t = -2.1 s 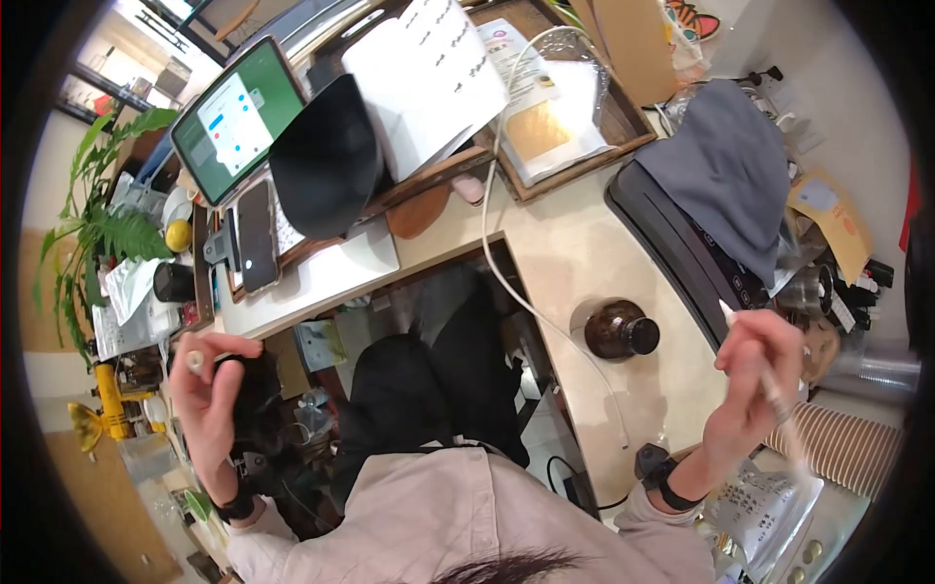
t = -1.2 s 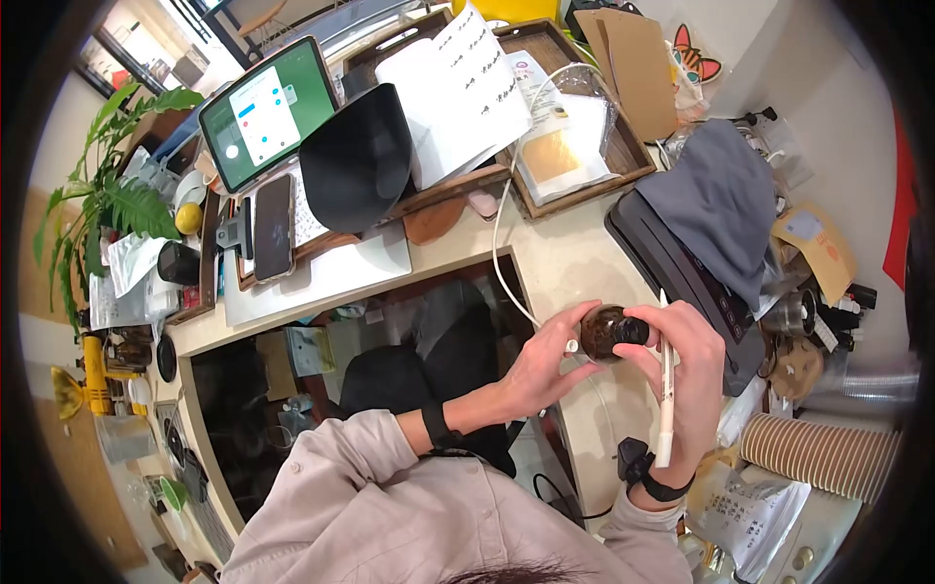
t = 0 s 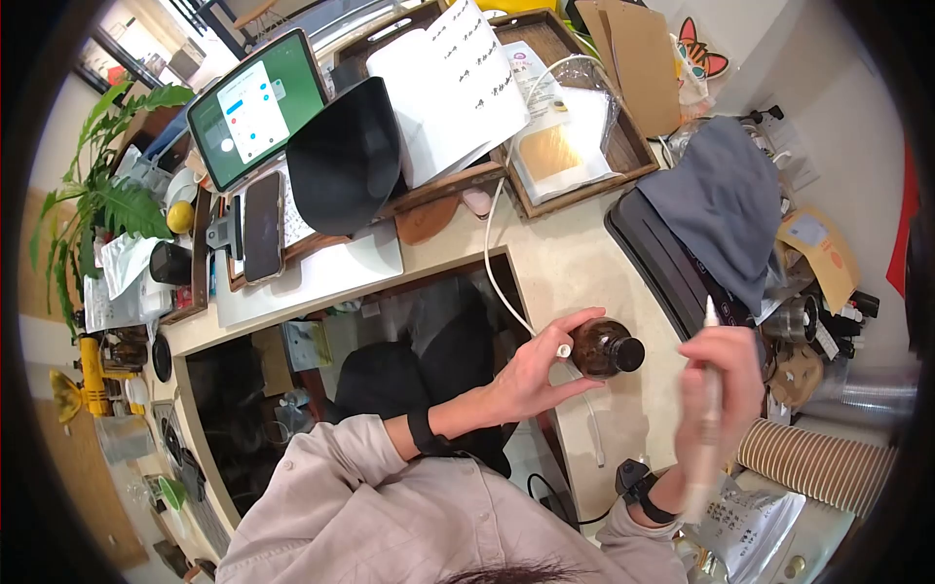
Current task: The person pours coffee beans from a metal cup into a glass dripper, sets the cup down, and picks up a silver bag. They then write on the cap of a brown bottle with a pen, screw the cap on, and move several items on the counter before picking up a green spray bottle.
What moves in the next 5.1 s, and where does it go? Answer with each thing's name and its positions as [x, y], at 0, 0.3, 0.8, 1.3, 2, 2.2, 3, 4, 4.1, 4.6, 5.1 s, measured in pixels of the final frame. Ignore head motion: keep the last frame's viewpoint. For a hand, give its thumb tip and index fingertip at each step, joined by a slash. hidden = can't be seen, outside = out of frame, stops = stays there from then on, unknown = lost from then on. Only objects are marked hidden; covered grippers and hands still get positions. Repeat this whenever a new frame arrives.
brown glass bottle: [599, 347] [600, 349] [602, 348] [600, 347] [609, 344] [617, 337] [624, 339] [631, 335] [629, 336] [631, 332] [623, 343]
black bottle cap: [628, 353] [630, 357] [633, 357] [632, 353] [640, 349] [647, 345] [655, 341] [665, 340] [664, 341] [662, 344] [660, 348]
white marker pen: [707, 409] [738, 389] [658, 412] [643, 428] [637, 434] [643, 430] [646, 428] [654, 429] [652, 430] [649, 435] [649, 441]
small white pen cap: [564, 350] [562, 352] [563, 350] [567, 350] [569, 346] [567, 352] [582, 350] [571, 345] [584, 351] [565, 325] [584, 344]
left hand: [597, 384]/[576, 347] [596, 387]/[576, 346] [596, 384]/[576, 345] [600, 380]/[578, 340] [595, 378]/[576, 346] [592, 371]/[575, 346] [609, 370]/[586, 340] [601, 374]/[586, 336] [611, 376]/[595, 342] [598, 360]/[575, 322] [617, 377]/[594, 334]
right hand: [672, 373]/[688, 356] [748, 359]/[716, 363] [609, 369]/[656, 333] [601, 364]/[640, 334] [611, 356]/[649, 335] [617, 353]/[659, 334] [626, 344]/[666, 329] [635, 346]/[675, 329] [633, 344]/[672, 331] [632, 348]/[672, 335] [630, 351]/[670, 338]

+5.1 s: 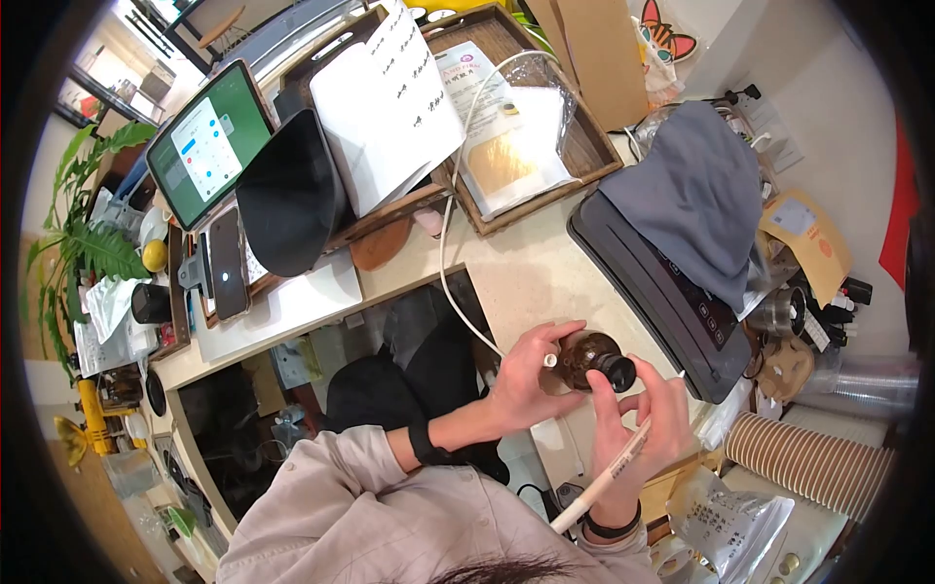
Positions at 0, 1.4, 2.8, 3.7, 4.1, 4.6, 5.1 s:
brown glass bottle: [587, 361] [553, 299] stops
black bottle cap: [619, 374] [583, 374] stops
white marker pen: [611, 467] [590, 407] [636, 418] stops
small white pen cap: [549, 361] [554, 380] stops
left hand: [587, 390]/[557, 351] [561, 396]/[559, 376] [570, 392]/[567, 373] stops
right hand: [589, 375]/[632, 360] [569, 384]/[606, 361] [586, 387]/[600, 381] stops

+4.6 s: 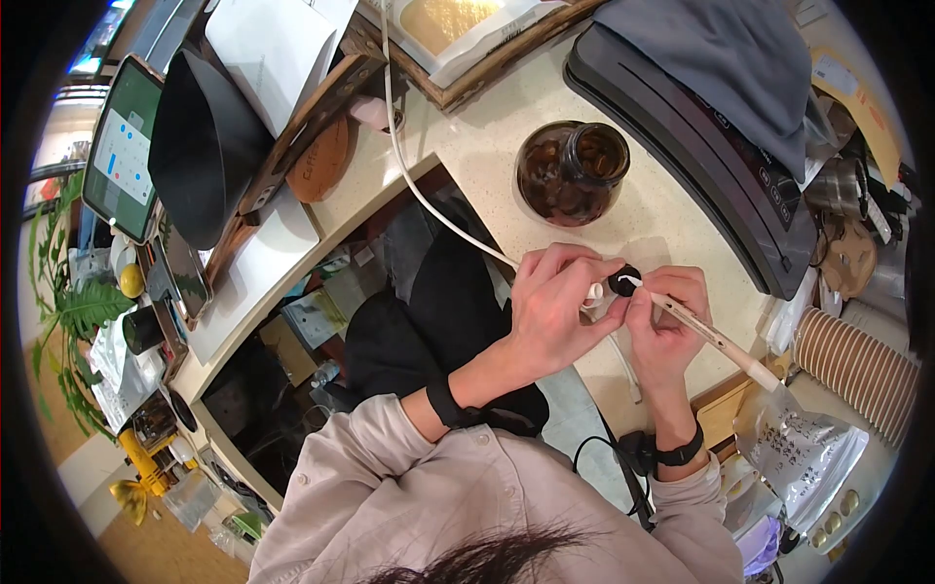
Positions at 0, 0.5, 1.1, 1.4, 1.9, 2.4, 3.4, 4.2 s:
right hand: [632, 292]/[649, 283] [631, 292]/[647, 285] [627, 298]/[643, 289] [631, 299]/[650, 289] [650, 302]/[666, 296] [637, 296]/[652, 288] [646, 297]/[660, 291] [639, 303]/[654, 296]

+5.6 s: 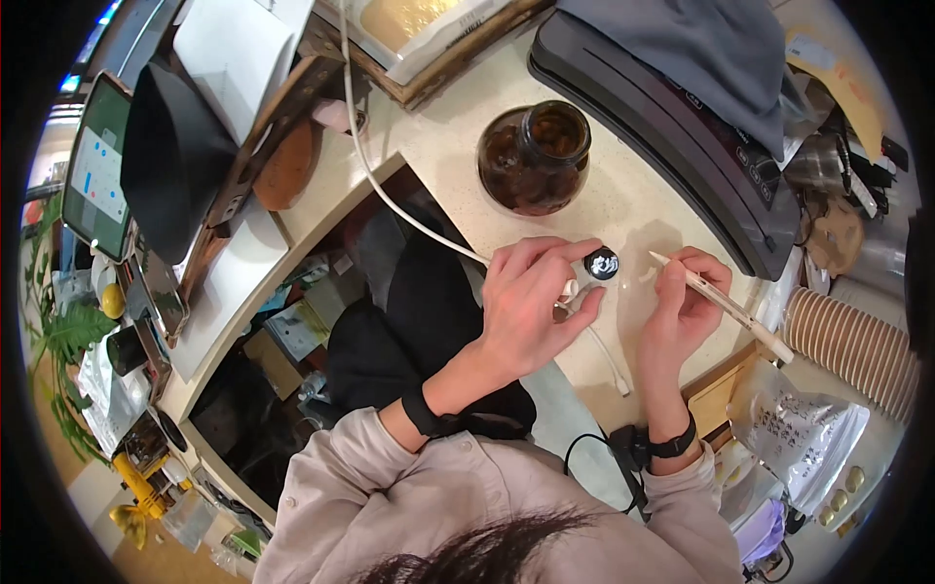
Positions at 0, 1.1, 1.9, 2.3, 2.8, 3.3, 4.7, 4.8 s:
brown glass bottle: [533, 159] [533, 159] [533, 159] [533, 159] [533, 159] [533, 159] [463, 224] [384, 283]
black bottle cap: [602, 263] [597, 283] [597, 283] [597, 283] [597, 283] [597, 283] [456, 220] [307, 346]
white marker pen: [722, 304] [767, 421] [653, 518] [632, 516] [714, 295] [726, 292] hidden hidden
small white pen cap: [568, 289] [541, 333] [560, 432] [550, 448] [717, 228] [703, 232] hidden hidden
left hand: [590, 293]/[565, 290] [573, 328]/[541, 339] [581, 406]/[549, 420] [585, 404]/[551, 421] [544, 341]/[510, 344] [496, 266]/[454, 226] [507, 263]/[421, 172] [453, 302]/[339, 227]
right hand: [669, 265]/[685, 260] [716, 371]/[732, 361] [559, 449]/[582, 445] [542, 453]/[566, 448] [696, 333]/[711, 343] [603, 317]/[638, 269] [456, 254]/[525, 190] [351, 331]/[381, 307]

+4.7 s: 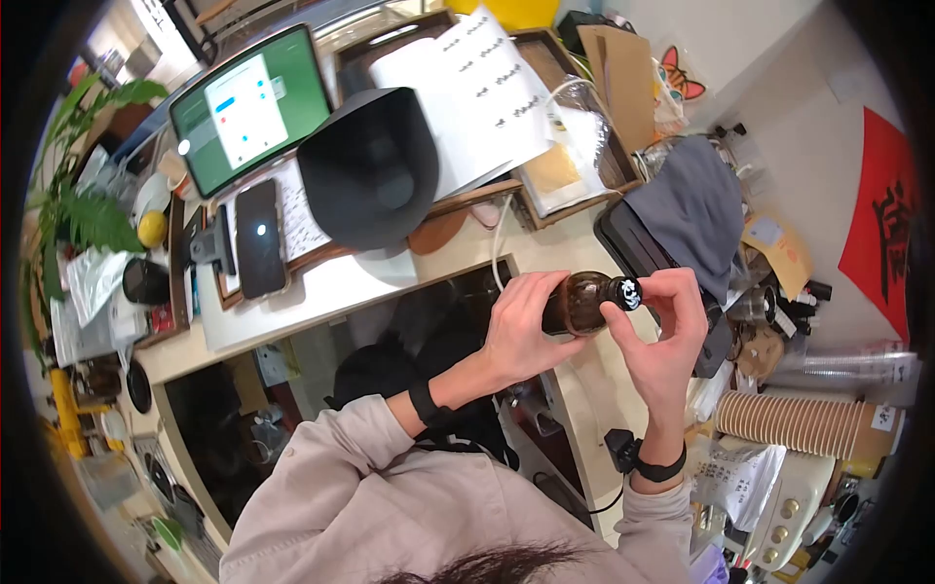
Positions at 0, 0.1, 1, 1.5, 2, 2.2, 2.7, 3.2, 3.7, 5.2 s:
brown glass bottle: [581, 302] [550, 316] [145, 527] [127, 531] hidden outside hidden hidden hidden hidden
black bottle cap: [627, 293] [596, 312] [121, 535] hidden hidden hidden hidden hidden hidden hidden
left hand: [579, 330]/[569, 273] [556, 341]/[536, 284] [163, 529]/[139, 528] [133, 521]/[127, 538] unknown
right hand: [604, 307]/[636, 291] [572, 322]/[611, 309] [144, 554]/[114, 520] unknown

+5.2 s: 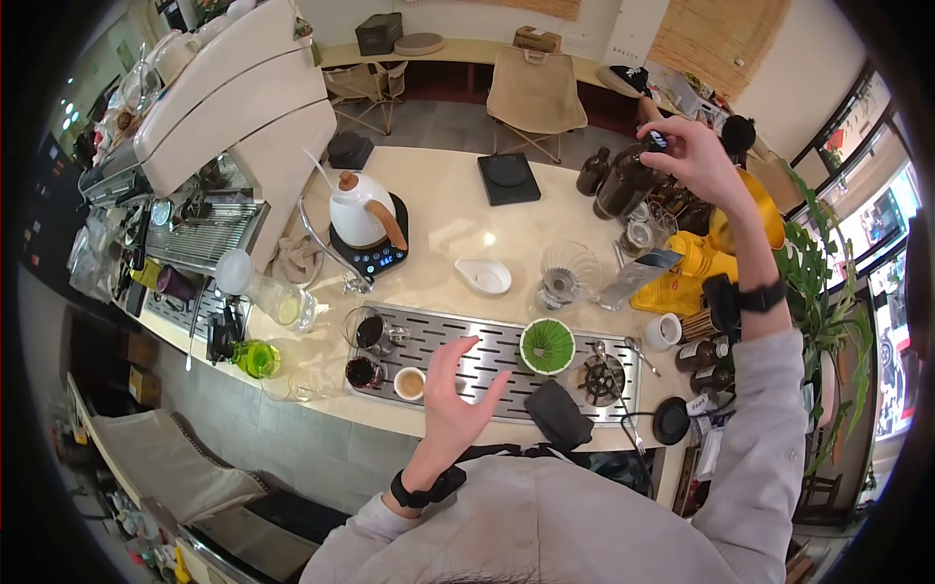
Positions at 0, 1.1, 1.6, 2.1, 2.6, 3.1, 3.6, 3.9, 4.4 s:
brown glass bottle: [625, 181] [591, 195] stops
black bottle cap: [656, 142] [603, 174] stops
silver foil bag: [637, 276] [637, 276] [637, 276] [661, 326] [627, 456] [591, 392] [625, 364] [628, 349] [631, 345]
left hand: [502, 377]/[475, 341] [472, 359]/[456, 334] [497, 367]/[492, 350] [551, 396]/[550, 372] [591, 458]/[625, 420] [595, 401]/[591, 371] [608, 402]/[606, 394] [609, 396]/[608, 383] [604, 412]/[605, 387]
right hand: [646, 159]/[646, 138] [608, 190]/[595, 178] [653, 248]/[641, 215] [706, 330]/[708, 329] [694, 472]/[690, 464] [604, 439]/[612, 417] [627, 413]/[627, 405] [615, 426]/[616, 407] [619, 416]/[617, 410]

